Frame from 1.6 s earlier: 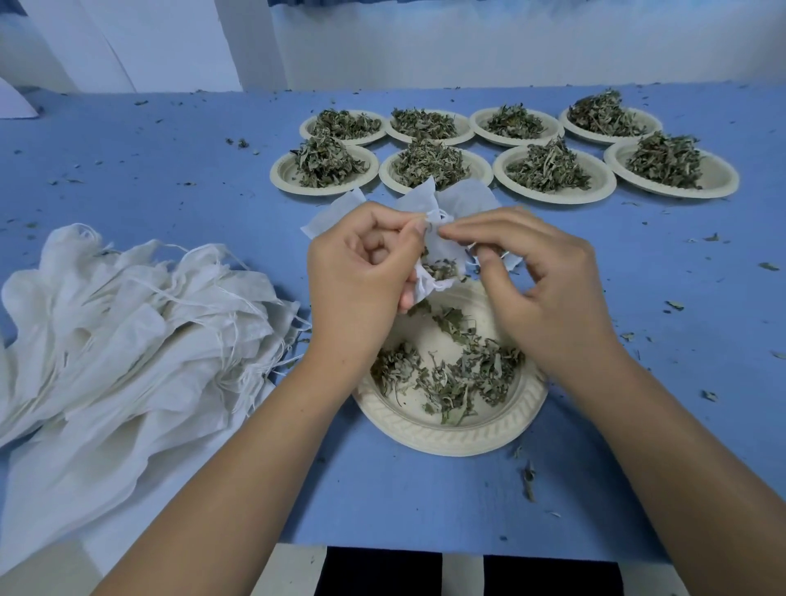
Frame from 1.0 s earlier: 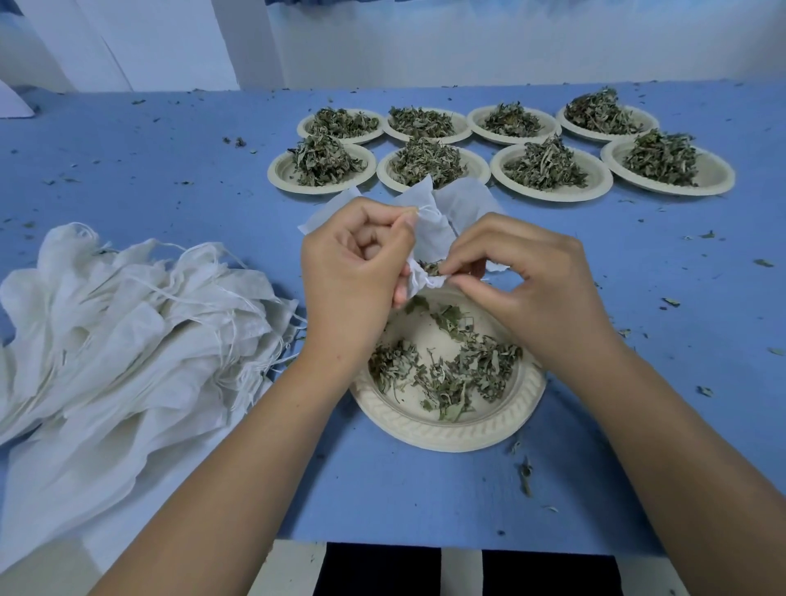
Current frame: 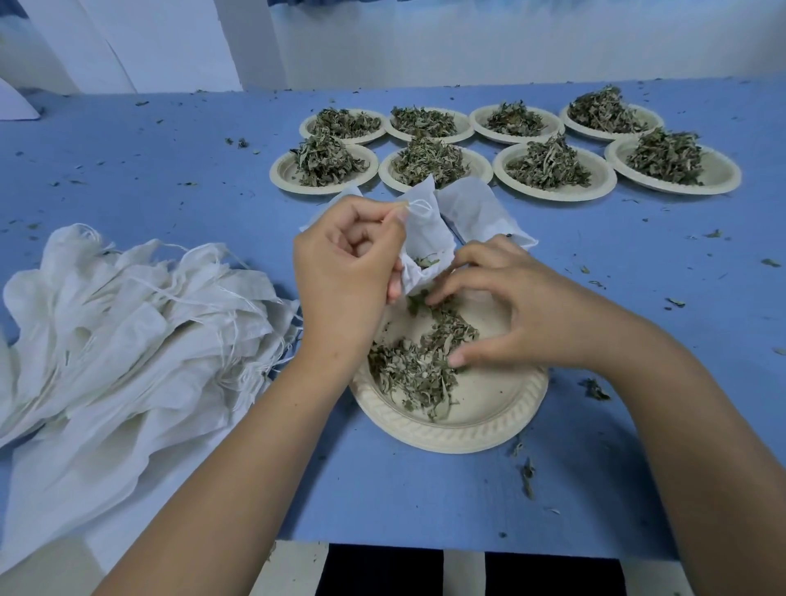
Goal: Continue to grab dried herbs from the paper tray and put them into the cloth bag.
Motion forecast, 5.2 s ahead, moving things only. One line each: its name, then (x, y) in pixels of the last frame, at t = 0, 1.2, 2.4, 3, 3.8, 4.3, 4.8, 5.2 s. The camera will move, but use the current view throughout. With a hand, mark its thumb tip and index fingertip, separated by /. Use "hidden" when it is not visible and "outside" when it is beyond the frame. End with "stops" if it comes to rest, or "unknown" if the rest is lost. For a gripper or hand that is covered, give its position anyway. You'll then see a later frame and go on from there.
white cloth drawstring bag: (421, 252) (432, 256) (421, 246) (423, 245) (431, 263) (434, 266) (424, 245) (430, 250)
dried herbs: (425, 359) (416, 369) (420, 364) (447, 305) (441, 258) (439, 266) (407, 385) (407, 385)
left hand: (396, 211)/(405, 225) (421, 220)/(428, 229) (393, 204)/(400, 220) (397, 207)/(403, 221) (417, 219)/(424, 227) (422, 222)/(428, 229) (394, 207)/(400, 219) (405, 209)/(409, 219)
right hand: (442, 364)/(422, 312) (444, 276)/(446, 231) (426, 399)/(405, 365) (436, 324)/(421, 304) (448, 272)/(419, 234) (450, 268)/(435, 257) (507, 219)/(470, 246) (414, 318)/(410, 349)

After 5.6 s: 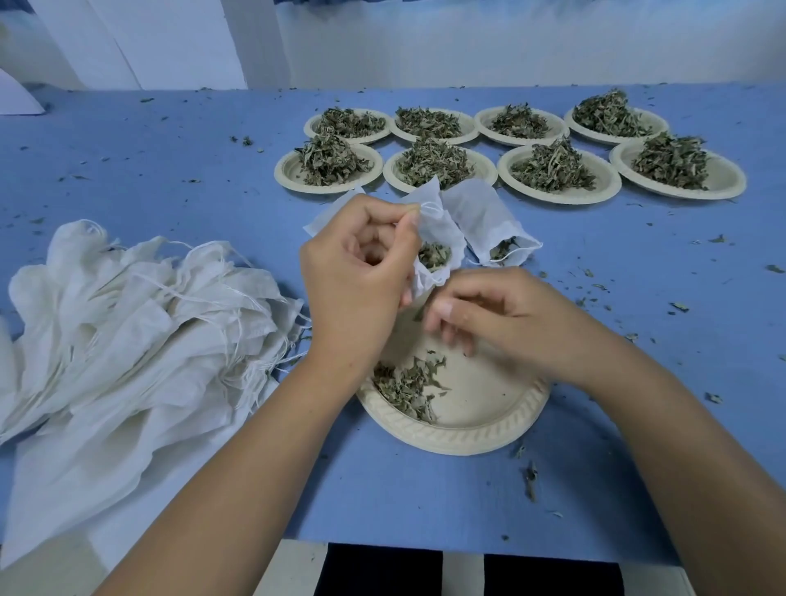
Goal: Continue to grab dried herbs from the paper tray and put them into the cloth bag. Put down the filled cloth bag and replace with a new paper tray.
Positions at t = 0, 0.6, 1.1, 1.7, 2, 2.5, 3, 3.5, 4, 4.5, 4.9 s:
white cloth drawstring bag: (435, 248) (439, 252) (433, 252) (442, 276) (450, 284) (440, 273) (422, 244) stops
dried herbs: (409, 385) (416, 386) (464, 253) (451, 259) (444, 255) (432, 248) (420, 240) stops
left hand: (407, 210)/(414, 220) (414, 211)/(419, 221) (415, 214)/(422, 225) (435, 230)/(443, 230) (450, 241)/(457, 240) (438, 228)/(444, 233) (388, 199)/(396, 217) (386, 199)/(394, 216) (393, 203)/(400, 221) (391, 202)/(399, 220) (397, 205)/(403, 221)
right hand: (427, 308)/(427, 333) (417, 412)/(381, 388) (467, 280)/(466, 239) (446, 279)/(445, 233) (454, 266)/(450, 272) (442, 288)/(419, 281) (485, 244)/(441, 269) (414, 340)/(397, 353) (413, 414)/(388, 395) (407, 404)/(379, 387) (396, 398)/(388, 399)

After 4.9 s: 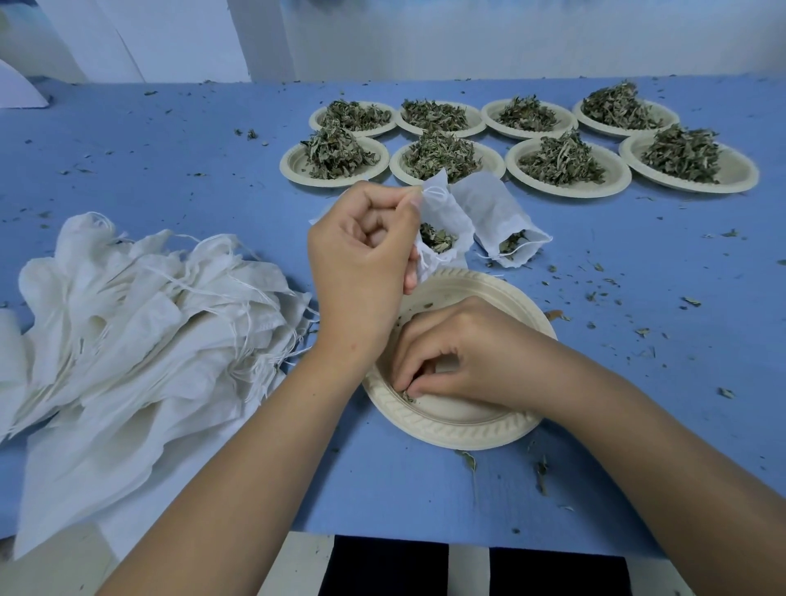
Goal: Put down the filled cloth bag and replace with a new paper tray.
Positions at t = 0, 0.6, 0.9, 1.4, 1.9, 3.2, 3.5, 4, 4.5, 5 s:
white cloth drawstring bag: (440, 240) (446, 245) (449, 258) (423, 204) (595, 191) (610, 236) (598, 232) stops
white cloth drawstring bag: hidden hidden hidden hidden hidden hidden hidden hidden (199, 259) (437, 212)
round paper tray: (689, 166) (689, 166) (689, 166) (689, 166) (689, 166) (726, 201) (702, 184) (479, 330) (459, 352) (460, 362)
dried herbs: (683, 155) (683, 155) (683, 155) (683, 155) (683, 155) (743, 188) (727, 165) (495, 295) (478, 315) (466, 337)
left hand: (408, 198)/(415, 214) (424, 206)/(431, 222) (441, 214)/(450, 223) (487, 228)/(487, 228) (514, 163)/(543, 156) (578, 243)/(597, 209) (515, 197)/(538, 161) (287, 260)/(279, 269) (258, 268)/(280, 282) (442, 153)/(458, 150)
right hand: (406, 392)/(399, 393) (455, 271)/(465, 251) (459, 255)/(445, 254) (490, 275)/(472, 273) (582, 233)/(560, 223) (682, 213)/(680, 213) (636, 204)/(635, 194) (415, 372)/(396, 354) (362, 392)/(396, 388) (434, 201)/(430, 184)

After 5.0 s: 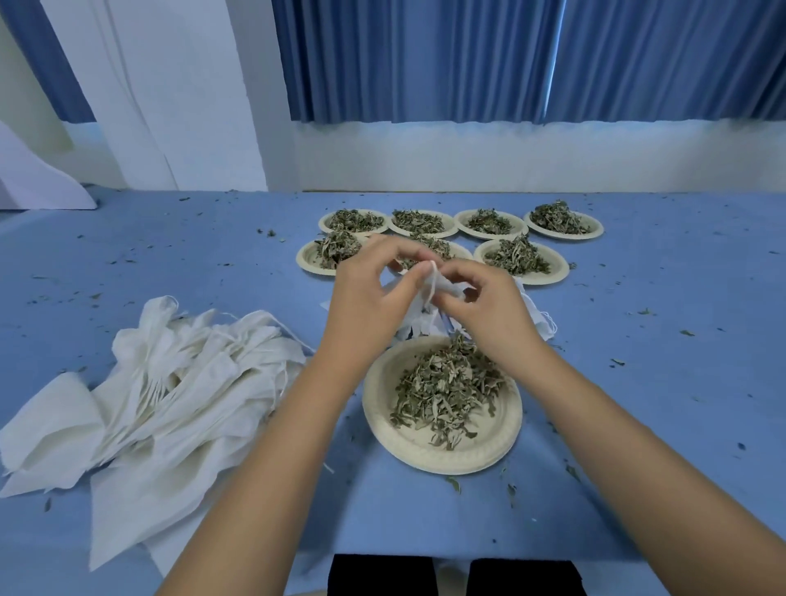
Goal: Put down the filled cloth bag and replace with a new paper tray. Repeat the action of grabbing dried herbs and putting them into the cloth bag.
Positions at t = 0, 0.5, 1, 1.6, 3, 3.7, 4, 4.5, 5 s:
white cloth drawstring bag: (424, 299) (412, 302) (412, 273) (420, 275) (380, 294) (371, 299) (427, 327) (424, 331) (365, 316)
dried herbs: (448, 388) (448, 388) (448, 388) (448, 388) (456, 325) (451, 316) (447, 322) (447, 331) (434, 401)
left hand: (426, 263)/(435, 262) (375, 227)/(377, 221) (443, 297)/(446, 281) (457, 296)/(460, 295) (417, 322)/(422, 324) (423, 321)/(424, 325) (420, 298)/(428, 297) (429, 301)/(435, 305) (450, 306)/(451, 311)
right hand: (421, 291)/(418, 280) (461, 286)/(473, 285) (454, 284)/(453, 298) (452, 296)/(452, 307) (463, 332)/(458, 300) (459, 318)/(451, 306) (457, 323)/(447, 314) (436, 348)/(437, 311) (461, 329)/(449, 325)

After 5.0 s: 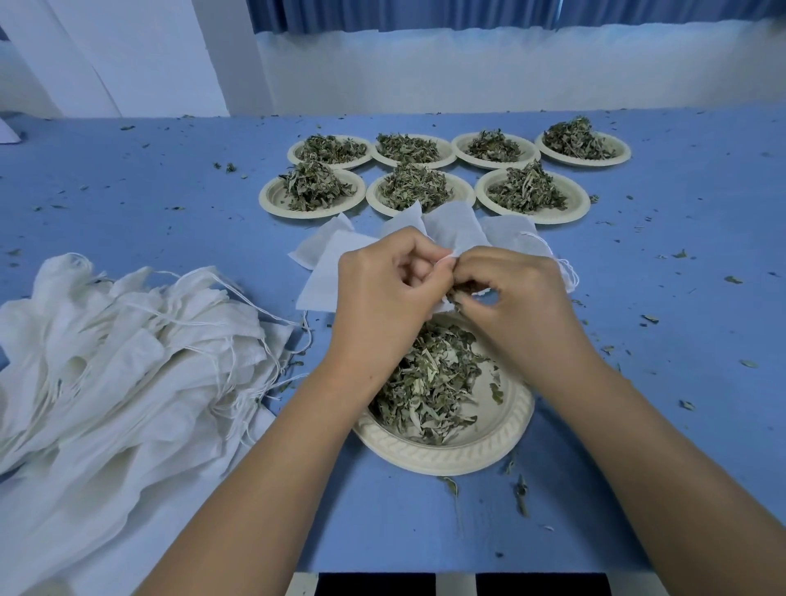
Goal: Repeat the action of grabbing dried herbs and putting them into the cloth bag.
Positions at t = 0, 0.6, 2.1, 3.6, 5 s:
white cloth drawstring bag: (334, 273) (432, 264) (444, 286) (412, 261) (431, 289)
dried herbs: (427, 379) (427, 379) (427, 379) (445, 303) (451, 281)
left hand: (446, 257)/(448, 265) (426, 243)/(426, 255) (450, 257)/(449, 266) (393, 223)/(396, 236) (430, 249)/(431, 259)
right hand: (461, 286)/(446, 283) (478, 267)/(452, 263) (447, 272)/(439, 300) (436, 318)/(429, 291) (450, 276)/(449, 263)

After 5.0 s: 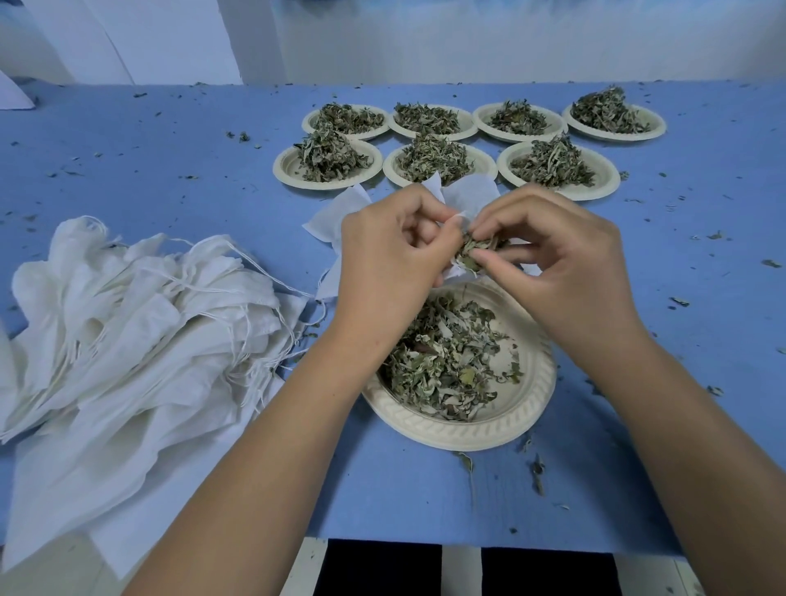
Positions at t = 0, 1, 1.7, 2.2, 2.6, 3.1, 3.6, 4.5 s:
white cloth drawstring bag: (452, 261) (458, 256) (479, 246) (427, 210) (439, 221) (451, 239) (454, 262) (458, 267)
dried herbs: (475, 251) (443, 361) (443, 361) (440, 364) (444, 324) (467, 248) (469, 263) (450, 354)
left hand: (453, 219)/(453, 229) (452, 214)/(451, 227) (474, 222)/(470, 233) (390, 172)/(394, 186) (412, 185)/(416, 198) (445, 220)/(446, 231) (454, 226)/(454, 237) (461, 230)/(459, 241)
right hand: (473, 247)/(472, 233) (498, 237)/(471, 232) (442, 301)/(443, 303) (417, 383)/(400, 357) (440, 326)/(432, 309) (477, 243)/(483, 224) (482, 256)/(463, 242) (464, 262)/(449, 260)

